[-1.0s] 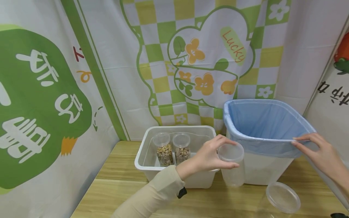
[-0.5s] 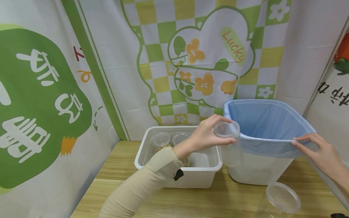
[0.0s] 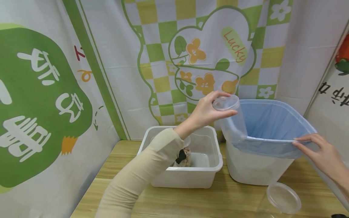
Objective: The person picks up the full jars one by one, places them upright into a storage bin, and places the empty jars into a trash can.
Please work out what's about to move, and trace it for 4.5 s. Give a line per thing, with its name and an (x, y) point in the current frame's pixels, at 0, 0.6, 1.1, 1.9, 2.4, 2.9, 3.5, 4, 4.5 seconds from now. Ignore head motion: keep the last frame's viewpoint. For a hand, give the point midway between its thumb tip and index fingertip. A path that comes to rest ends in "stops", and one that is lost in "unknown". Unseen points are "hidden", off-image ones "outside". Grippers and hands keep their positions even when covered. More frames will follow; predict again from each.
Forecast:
small empty clear plastic jar: (231, 119) (235, 107) (241, 110) (247, 119) hidden hidden hidden hidden hidden
left hand: (227, 104) (228, 96) (236, 101) (243, 111) (242, 118) (247, 137) (252, 160) (262, 182) (269, 195)

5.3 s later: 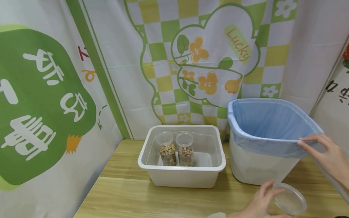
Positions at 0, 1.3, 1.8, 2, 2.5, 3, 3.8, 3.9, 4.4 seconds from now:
large empty clear plastic jar: (283, 208) (271, 207) (266, 202) (262, 196) (251, 178) (244, 159) (236, 126) (237, 122) hidden
left hand: (276, 201) (267, 201) (260, 192) (255, 186) (242, 169) (234, 146) (217, 102) (214, 97) unknown

